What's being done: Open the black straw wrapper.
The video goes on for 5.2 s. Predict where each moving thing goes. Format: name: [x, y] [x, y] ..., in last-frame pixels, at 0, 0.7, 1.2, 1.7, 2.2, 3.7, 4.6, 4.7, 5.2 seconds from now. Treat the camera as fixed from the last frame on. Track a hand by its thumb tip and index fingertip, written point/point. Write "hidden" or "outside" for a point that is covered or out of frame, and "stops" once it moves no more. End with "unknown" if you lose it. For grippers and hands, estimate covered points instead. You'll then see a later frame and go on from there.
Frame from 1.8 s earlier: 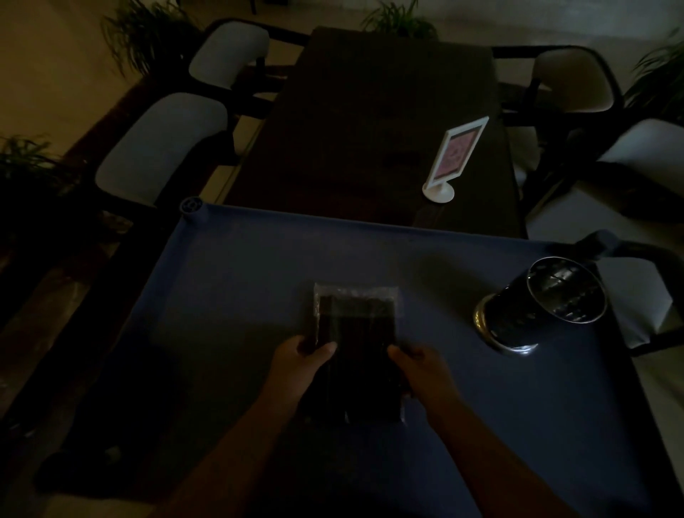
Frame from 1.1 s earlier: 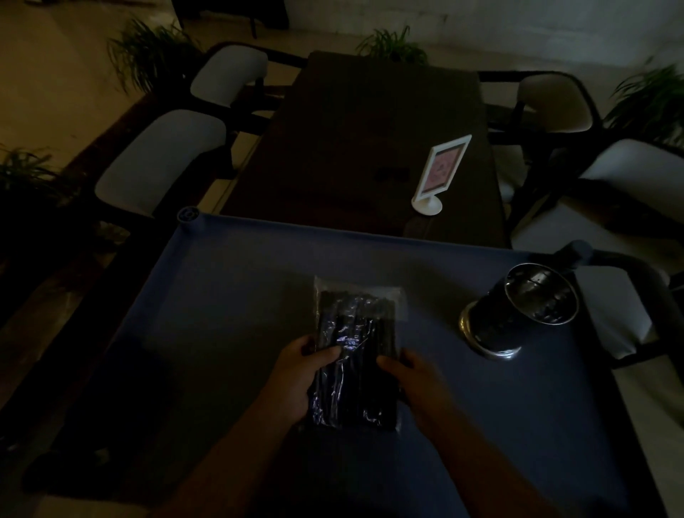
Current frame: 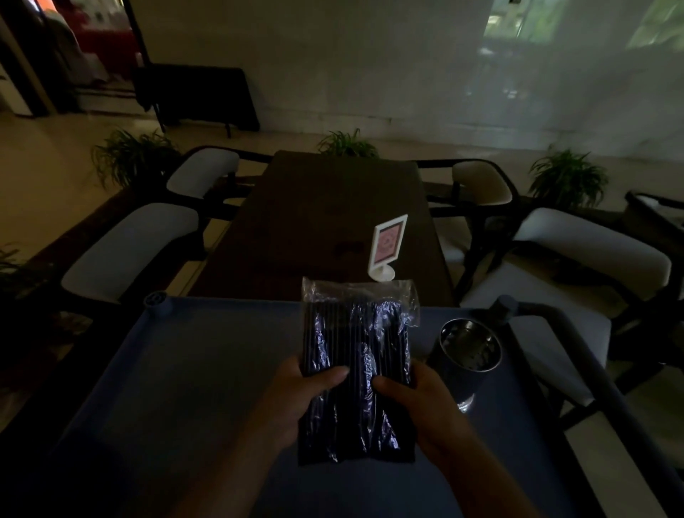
clear plastic straw wrapper: [357, 371] [342, 380] [348, 391] [351, 395] [349, 394] [357, 402] [364, 406] [364, 407] [351, 395]
large bundle of black straws: [357, 381] [342, 391] [345, 406] [347, 410] [342, 410] [352, 415] [359, 428] [359, 429] [348, 428]
left hand: [348, 375]/[344, 363] [337, 384]/[332, 369] unknown
right hand: [376, 385]/[372, 365] [354, 342]/[378, 288] [288, 361]/[308, 322] [296, 347]/[313, 319] [308, 338]/[315, 337] [366, 290]/[367, 293] [363, 267]/[362, 268] [358, 266]/[357, 266] [347, 268]/[346, 258]

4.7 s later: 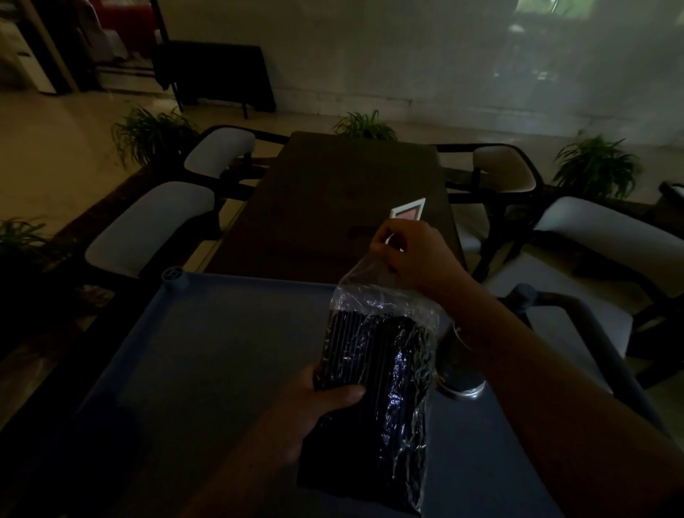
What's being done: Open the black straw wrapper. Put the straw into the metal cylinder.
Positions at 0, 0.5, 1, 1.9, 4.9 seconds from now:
clear plastic straw wrapper: [374, 385] [362, 373] [369, 369] [347, 350] hidden
large bundle of black straws: [369, 406] [357, 404] [364, 407] [341, 382] hidden
left hand: [362, 401]/[357, 376] [352, 395]/[345, 375] [356, 403]/[352, 380] [338, 389]/[332, 359] unknown
right hand: [373, 246]/[372, 245] [363, 246]/[361, 237] [385, 243]/[388, 249] [421, 217]/[419, 204] unknown

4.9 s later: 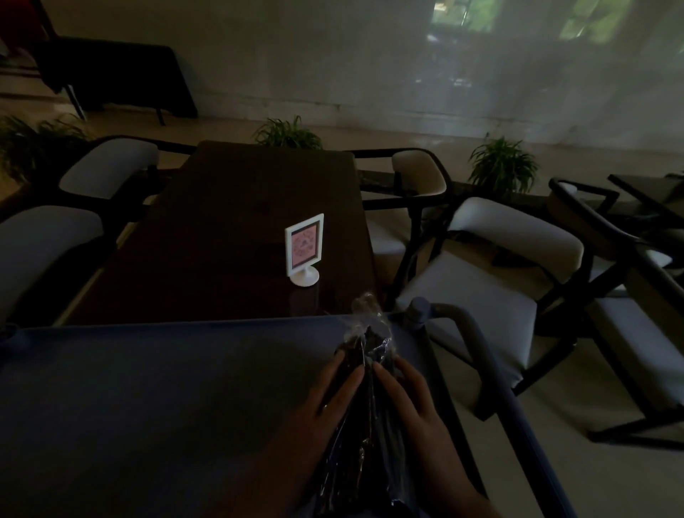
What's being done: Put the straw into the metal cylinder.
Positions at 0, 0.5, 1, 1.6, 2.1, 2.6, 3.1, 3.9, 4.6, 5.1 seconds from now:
clear plastic straw wrapper: hidden hidden [367, 410] [365, 411] [366, 379] [360, 366] [362, 371] [367, 360] [378, 335] [388, 326]
large bundle of black straws: hidden hidden [367, 416] [365, 417] [364, 383] [359, 377] stops

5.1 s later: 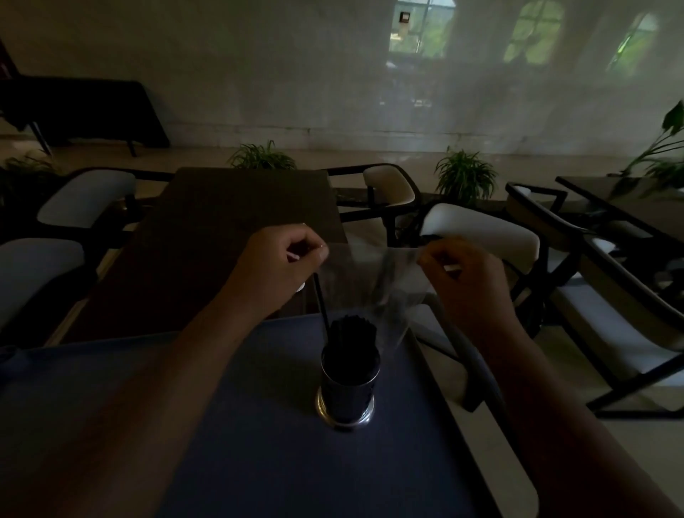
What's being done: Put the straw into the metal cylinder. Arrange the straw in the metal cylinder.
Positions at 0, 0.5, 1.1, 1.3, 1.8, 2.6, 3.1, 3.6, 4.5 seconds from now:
clear plastic straw wrapper: [368, 294] [370, 277] [359, 245] [309, 273] [184, 317] [219, 448] [216, 445] [222, 433] [217, 423]
left hand: [323, 248]/[328, 251] [319, 234]/[325, 235] [287, 165]/[299, 161] [233, 186]/[238, 187] [104, 301]/[112, 309] outside/[174, 514] [220, 448]/[231, 421] [228, 504]/[229, 421] [349, 385]/[305, 330]
right hand: [426, 257]/[422, 261] [431, 242]/[429, 243] [441, 171]/[439, 178] [381, 189]/[380, 208] [243, 282]/[243, 290] [272, 493]/[259, 502] [239, 448]/[232, 434] [233, 471]/[238, 416] [402, 336]/[401, 334]

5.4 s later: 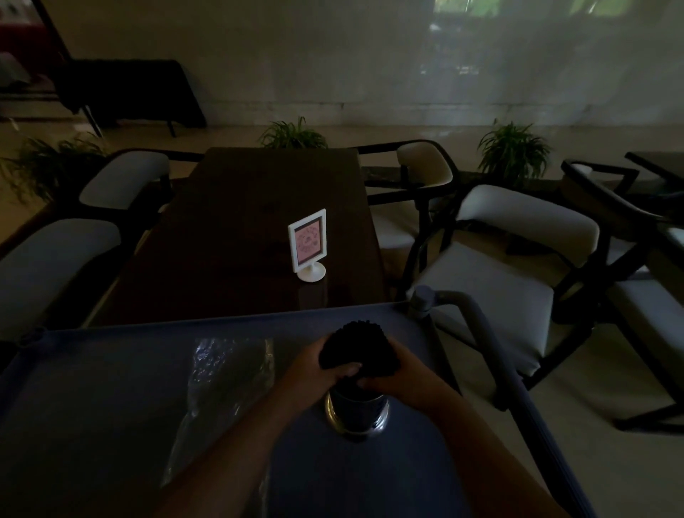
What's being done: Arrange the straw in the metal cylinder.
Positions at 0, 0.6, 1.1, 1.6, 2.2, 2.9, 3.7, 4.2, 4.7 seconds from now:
small bunch of black straws: hidden hidden hidden hidden [409, 310] [434, 268] [424, 278] [424, 272] [404, 292]
left hand: [358, 366]/[351, 336] [360, 340]/[358, 324] [355, 343]/[354, 325] [365, 369]/[351, 328] [362, 350]/[355, 324] [355, 318]/[349, 289] [391, 295]/[403, 270] [400, 265]/[416, 269] [279, 308]/[306, 285]
right hand: [363, 387]/[361, 342] [364, 356]/[362, 338] [361, 361]/[365, 341] [377, 340]/[374, 337] [399, 287]/[397, 288] [439, 226]/[436, 226] [430, 241]/[421, 241] [425, 215]/[420, 215] [454, 229]/[455, 235]

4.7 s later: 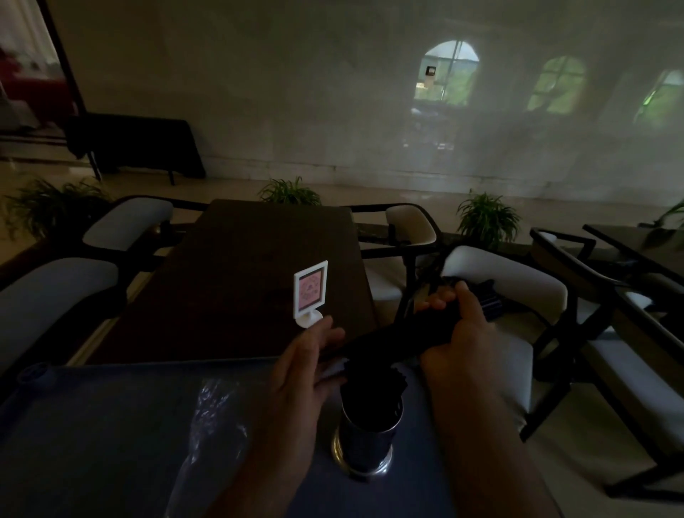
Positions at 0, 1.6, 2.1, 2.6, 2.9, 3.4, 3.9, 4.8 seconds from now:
small bunch of black straws: [417, 329] [333, 381] [370, 407] [404, 432] [424, 446] [438, 390] [417, 382] hidden
left hand: [320, 338]/[338, 321] [351, 333]/[342, 349] unknown
right hand: [452, 281]/[453, 286] [369, 396]/[329, 389] unknown

